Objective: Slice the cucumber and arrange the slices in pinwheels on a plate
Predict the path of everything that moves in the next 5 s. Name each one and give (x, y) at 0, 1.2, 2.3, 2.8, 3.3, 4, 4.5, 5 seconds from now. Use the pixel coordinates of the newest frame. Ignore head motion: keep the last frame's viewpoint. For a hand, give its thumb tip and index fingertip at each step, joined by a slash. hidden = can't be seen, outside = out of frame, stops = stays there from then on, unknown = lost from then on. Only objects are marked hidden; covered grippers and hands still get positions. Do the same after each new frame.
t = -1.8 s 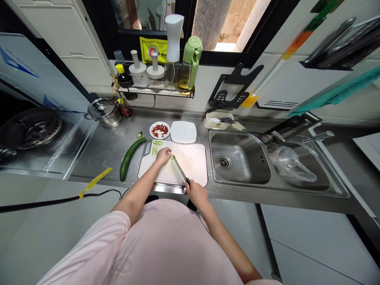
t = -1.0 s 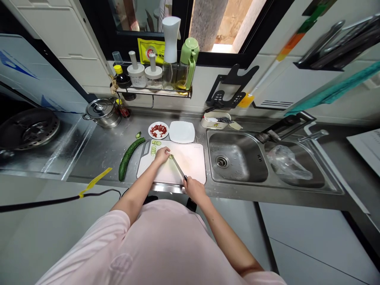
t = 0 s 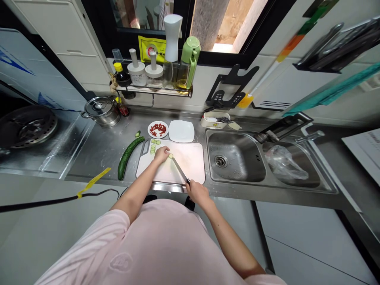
black-handled kitchen knife: (181, 172) (180, 170) (180, 170) (182, 175) (191, 169) (194, 169) stops
cucumber slice: (170, 155) (170, 156) (171, 155) (171, 155) (170, 155) (171, 155) (171, 156) (157, 155)
left hand: (168, 154)/(169, 151) (169, 154)/(169, 151) (168, 154)/(169, 151) (168, 153)/(169, 151) (171, 156)/(171, 153) (171, 157)/(170, 154) (170, 156)/(170, 155) (155, 155)/(156, 153)
right hand: (187, 183)/(189, 186) (185, 181)/(188, 183) (185, 181)/(187, 183) (188, 187)/(190, 190) (194, 181)/(197, 186) (196, 179)/(198, 184) stops

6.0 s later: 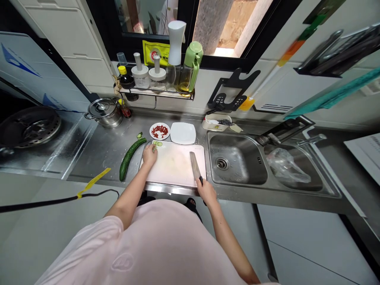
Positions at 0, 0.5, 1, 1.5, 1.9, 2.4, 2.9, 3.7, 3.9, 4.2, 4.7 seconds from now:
black-handled kitchen knife: (195, 169) (196, 168) (196, 169) (195, 169) (188, 171) (181, 171) (181, 171) (180, 169) stops
cucumber slice: (160, 144) (160, 144) (162, 145) (172, 156) stops
left hand: (155, 150)/(156, 147) (159, 145)/(160, 142) (161, 145)/(162, 144) (171, 156)/(171, 155) (169, 155)/(169, 154) stops
right hand: (198, 179)/(200, 184) (198, 179)/(199, 184) (198, 179)/(199, 184) (197, 179)/(199, 184) (192, 182)/(195, 187) (186, 183)/(189, 186) (185, 184)/(188, 186) (184, 180)/(186, 182) stops

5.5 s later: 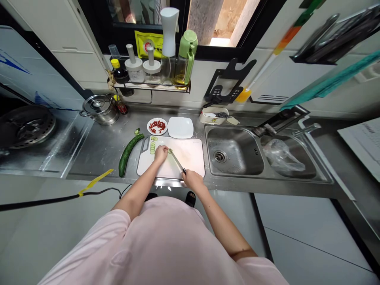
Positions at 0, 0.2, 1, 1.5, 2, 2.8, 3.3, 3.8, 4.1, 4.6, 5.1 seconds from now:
black-handled kitchen knife: (178, 162) (179, 164) (179, 164) (181, 168) (194, 162) (194, 162) (193, 161) stops
cucumber slice: (170, 150) (170, 150) (170, 151) (171, 150) (171, 151) (151, 154) hidden hidden hidden hidden hidden
cucumber slice: (155, 139) (155, 139) (155, 139) (155, 139) (155, 139) (155, 139) (155, 139) (155, 139) (155, 139) (155, 139) (170, 149)
left hand: (166, 150)/(168, 150) (167, 150)/(168, 148) (168, 152)/(169, 149) (169, 152)/(170, 149) (170, 151)/(169, 150) (150, 154)/(149, 152) (151, 154)/(151, 153) (152, 148)/(151, 146) (154, 141)/(153, 139) (155, 139)/(155, 138) (167, 149)/(168, 148)
right hand: (184, 173)/(186, 175) (184, 175)/(187, 177) (184, 174)/(187, 176) (186, 178)/(189, 181) (195, 174)/(198, 177) stops

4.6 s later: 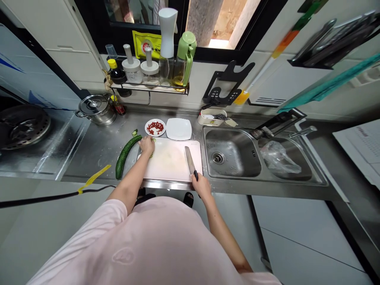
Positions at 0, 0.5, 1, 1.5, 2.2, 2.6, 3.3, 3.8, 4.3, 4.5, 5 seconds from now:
black-handled kitchen knife: (191, 162) (188, 163) (178, 166) (176, 167) (175, 165) (175, 165) (174, 164) (174, 163) (175, 165) stops
cucumber slice: (153, 140) (167, 150) stops
left hand: (152, 141)/(152, 140) (165, 150)/(166, 149) stops
right hand: (193, 175)/(195, 178) (191, 176)/(193, 179) (182, 179)/(184, 181) (181, 178)/(183, 180) (179, 176)/(182, 178) (180, 175)/(181, 177) (179, 175)/(181, 176) (179, 174)/(181, 176) (181, 178)/(183, 179) stops

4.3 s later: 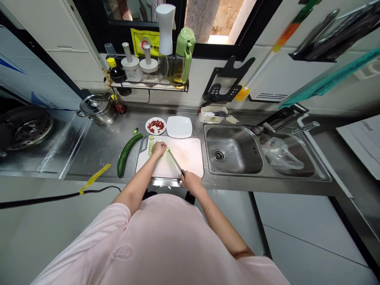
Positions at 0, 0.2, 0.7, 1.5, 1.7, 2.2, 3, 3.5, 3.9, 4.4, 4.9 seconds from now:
black-handled kitchen knife: (176, 162) (176, 161) (176, 164) (178, 166) (180, 169) (190, 163) stops
cucumber slice: (168, 149) (168, 149) (168, 149) (168, 149) (168, 149) (168, 149) (154, 155) hidden hidden hidden hidden
cucumber slice: (151, 138) (151, 138) (151, 138) (151, 138) (151, 138) (151, 138) (151, 138) (151, 138) (151, 138) (151, 137) (159, 139)
left hand: (165, 148)/(166, 147) (165, 148)/(166, 147) (165, 148)/(166, 147) (164, 148)/(166, 147) (165, 149)/(167, 147) (166, 149)/(167, 148) (152, 156)/(152, 155) (148, 156)/(149, 156) (149, 146)/(149, 143) (152, 139)/(151, 137) (159, 140)/(158, 138)
right hand: (182, 175)/(184, 176) (181, 173)/(183, 175) (182, 175)/(184, 176) (184, 179)/(186, 181) (186, 180)/(188, 183) (192, 176)/(192, 178) stops

